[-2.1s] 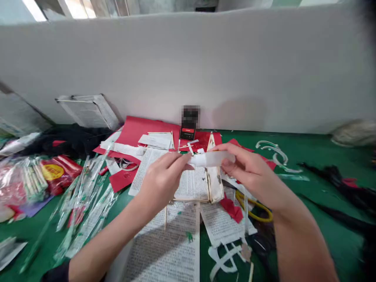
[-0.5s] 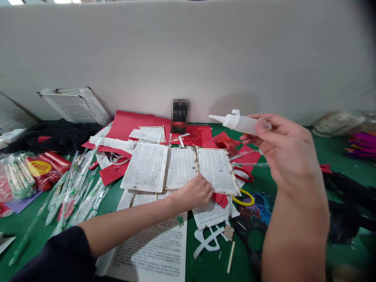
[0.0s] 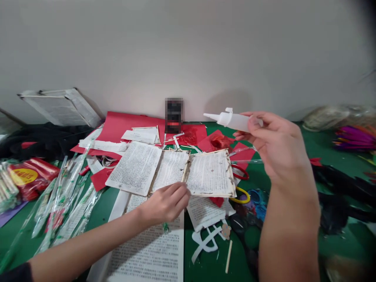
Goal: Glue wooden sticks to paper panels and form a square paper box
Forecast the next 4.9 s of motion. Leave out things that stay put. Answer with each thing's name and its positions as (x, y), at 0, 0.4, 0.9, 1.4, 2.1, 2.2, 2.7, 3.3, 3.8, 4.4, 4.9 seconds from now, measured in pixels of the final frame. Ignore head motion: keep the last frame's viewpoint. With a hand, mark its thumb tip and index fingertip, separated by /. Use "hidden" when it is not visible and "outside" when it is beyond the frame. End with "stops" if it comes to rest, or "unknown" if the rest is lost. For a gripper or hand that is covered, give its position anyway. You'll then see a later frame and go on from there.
white glue bottle with yellow label: (236, 121) (234, 127) (175, 178) (179, 161) (176, 178) (176, 181) (173, 185) (171, 193) (209, 169) (234, 153) (218, 133)
hinged printed paper panels with wooden stick frames: (172, 170) (170, 177) (168, 185) (168, 185) (168, 185) (168, 185) (168, 185) (168, 185) (168, 180) (166, 178) (163, 170)
left hand: (187, 196)/(188, 195) (185, 218)/(184, 206) (155, 175)/(161, 178) (170, 161)/(173, 160) (154, 177)/(165, 179) (153, 180)/(163, 184) (167, 175)/(175, 178) (163, 177)/(169, 181) (206, 228)/(205, 215) (197, 215)/(209, 199) (176, 184)/(180, 172)
right hand: (245, 118)/(240, 116) (235, 123)/(240, 124) (173, 187)/(174, 177) (185, 167)/(181, 168) (180, 190)/(186, 187) (180, 192)/(186, 191) (165, 203)/(176, 200) (160, 206)/(175, 208) (207, 167)/(207, 172) (237, 152)/(238, 146) (229, 121)/(215, 117)

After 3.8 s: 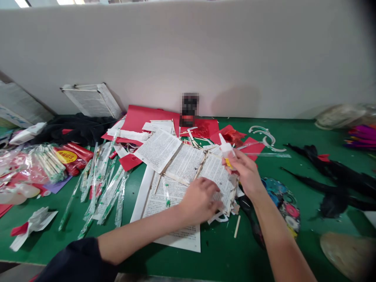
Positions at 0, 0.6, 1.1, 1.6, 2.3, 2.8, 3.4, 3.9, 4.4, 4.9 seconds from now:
white glue bottle with yellow label: (228, 154) (252, 141) (241, 125) (227, 133) (222, 138) (226, 129) (223, 131) (215, 134) (212, 136) (211, 145)
hinged printed paper panels with wooden stick frames: (186, 166) (186, 163) (185, 156) (187, 156) (187, 157) (187, 157) (186, 157) (184, 153) stops
left hand: (221, 202)/(220, 193) (215, 191)/(226, 179) (200, 165)/(201, 157) (203, 168)/(206, 162) (204, 171)/(207, 165) (203, 174)/(204, 169) (193, 174)/(199, 162) (188, 166)/(193, 144) (195, 171)/(198, 150) (189, 174)/(189, 159)
right hand: (226, 152)/(225, 157) (255, 139)/(255, 135) (252, 114)/(240, 110) (229, 121)/(225, 122) (223, 124)/(222, 126) (234, 113)/(226, 115) (230, 113)/(229, 119) (215, 125)/(216, 128) (215, 126)/(212, 127) (201, 132)/(202, 137)

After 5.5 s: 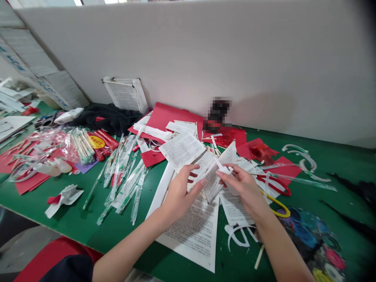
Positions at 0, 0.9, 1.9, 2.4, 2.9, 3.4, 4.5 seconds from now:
white glue bottle with yellow label: (226, 173) (207, 181) (154, 168) stops
white glue bottle with yellow label: (50, 169) (50, 169) (44, 167) (42, 167) (99, 159) (200, 146) (252, 143)
hinged printed paper panels with wooden stick frames: (201, 170) (206, 162) (199, 168) (200, 168) (200, 167) (198, 169) (208, 166)
left hand: (203, 181)/(201, 168) (202, 174)/(203, 170) (63, 164)/(27, 170) (48, 148)/(43, 147) unknown
right hand: (218, 172)/(220, 168) (194, 184)/(197, 175) (217, 175)/(216, 176) (218, 176)/(217, 178) (218, 171)/(217, 175) (218, 154)/(209, 151) (257, 138)/(251, 145)

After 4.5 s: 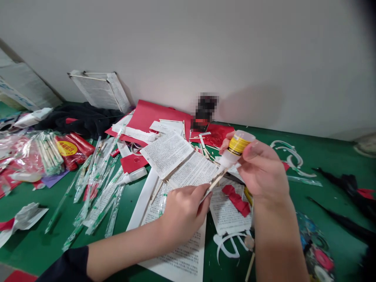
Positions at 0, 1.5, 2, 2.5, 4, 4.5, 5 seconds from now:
hinged printed paper panels with wooden stick frames: (192, 172) (188, 176) (184, 176) (180, 176) (188, 176) stops
left hand: (208, 194)/(211, 188) (205, 199)/(208, 198) unknown
right hand: (242, 141)/(236, 148) (263, 134)/(270, 151) (170, 204)/(189, 221) (172, 178)/(183, 181) (222, 148)/(220, 146) (228, 147)/(225, 147) (222, 151)/(217, 153)

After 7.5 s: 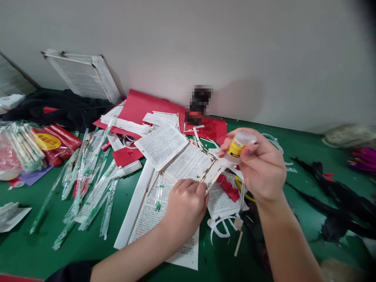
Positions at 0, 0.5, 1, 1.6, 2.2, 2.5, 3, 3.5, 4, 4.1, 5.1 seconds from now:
white glue bottle with yellow label: (237, 147) (232, 149) (232, 148) (237, 143) (248, 135) (243, 136) (249, 132) (249, 130) (251, 127) (251, 127) hidden
left hand: (207, 189)/(205, 195) (206, 188)/(205, 194) (205, 188)/(205, 193) (205, 187)/(204, 193) (204, 187)/(205, 195) (203, 187)/(204, 193) (203, 187)/(203, 193) (203, 187)/(204, 193) (204, 187)/(205, 193) (203, 188)/(204, 193) (197, 188)/(198, 194)
right hand: (243, 141)/(233, 137) (237, 143)/(225, 139) (236, 142)/(223, 140) (242, 136)/(231, 135) (253, 125)/(244, 126) (249, 128)/(238, 127) (254, 122)/(246, 123) (252, 121)/(246, 121) (251, 117)/(250, 119) (251, 117)/(251, 119) (241, 145)/(238, 141)

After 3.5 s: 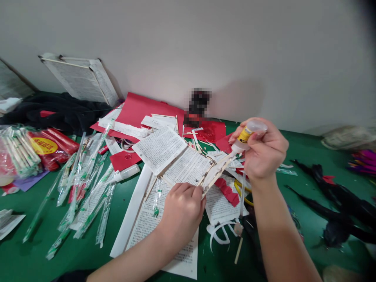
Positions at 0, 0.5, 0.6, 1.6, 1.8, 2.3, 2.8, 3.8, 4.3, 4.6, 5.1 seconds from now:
left hand: (201, 193)/(203, 198) (202, 193)/(203, 198) (202, 193)/(203, 199) (195, 194)/(196, 200) (198, 198)/(195, 201) (160, 174)/(161, 162) (152, 171)/(162, 163) (141, 139)/(156, 115) (171, 143)/(180, 125) (132, 122)/(133, 125) (144, 131)/(144, 130)
right hand: (250, 126)/(244, 126) (249, 121)/(248, 124) (249, 122)/(249, 123) (239, 149)/(237, 145) (230, 144)/(224, 143) (228, 151)/(228, 152) (230, 151)/(234, 152) (223, 147)/(227, 149) (225, 149)/(228, 150) stops

